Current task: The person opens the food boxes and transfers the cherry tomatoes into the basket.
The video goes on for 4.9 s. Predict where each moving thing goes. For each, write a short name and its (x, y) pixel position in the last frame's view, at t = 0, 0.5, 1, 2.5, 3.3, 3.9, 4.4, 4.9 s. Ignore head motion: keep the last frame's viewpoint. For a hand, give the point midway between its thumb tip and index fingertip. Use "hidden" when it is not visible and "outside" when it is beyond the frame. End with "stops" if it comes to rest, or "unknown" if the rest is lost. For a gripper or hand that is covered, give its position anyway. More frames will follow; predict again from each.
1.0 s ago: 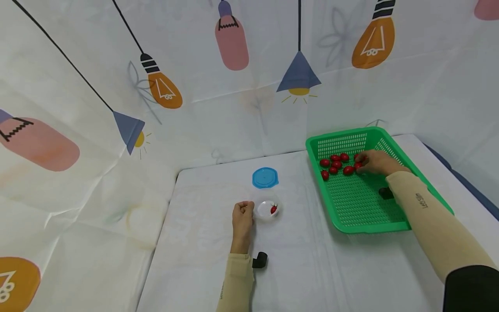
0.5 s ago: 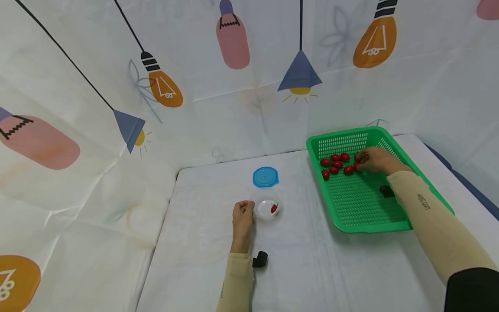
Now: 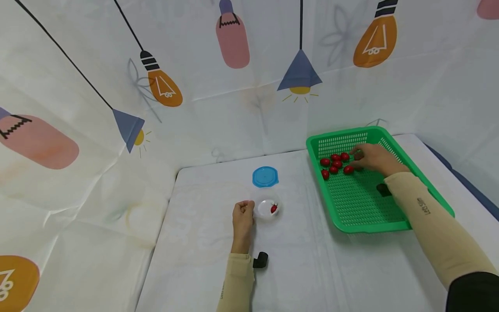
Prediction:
right hand: (355, 161) (341, 158) (324, 157) (276, 184) (270, 208) (270, 213) (270, 217) (271, 220)

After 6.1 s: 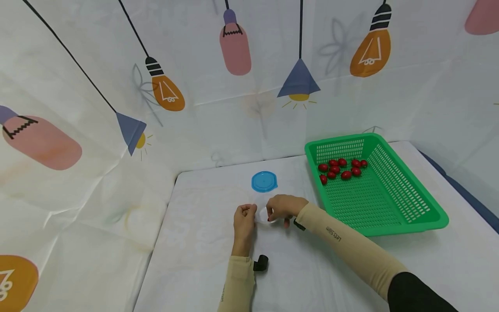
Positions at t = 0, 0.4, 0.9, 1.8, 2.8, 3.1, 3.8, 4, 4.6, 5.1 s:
red cherry tomato: (270, 218) (269, 218) (269, 218) (268, 209) (277, 187) (283, 177) (310, 158) (317, 160) (328, 173) (330, 175)
right hand: (271, 223) (270, 223) (270, 222) (269, 213) (279, 190) (286, 179) (314, 159) (321, 161) (331, 172) (335, 178)

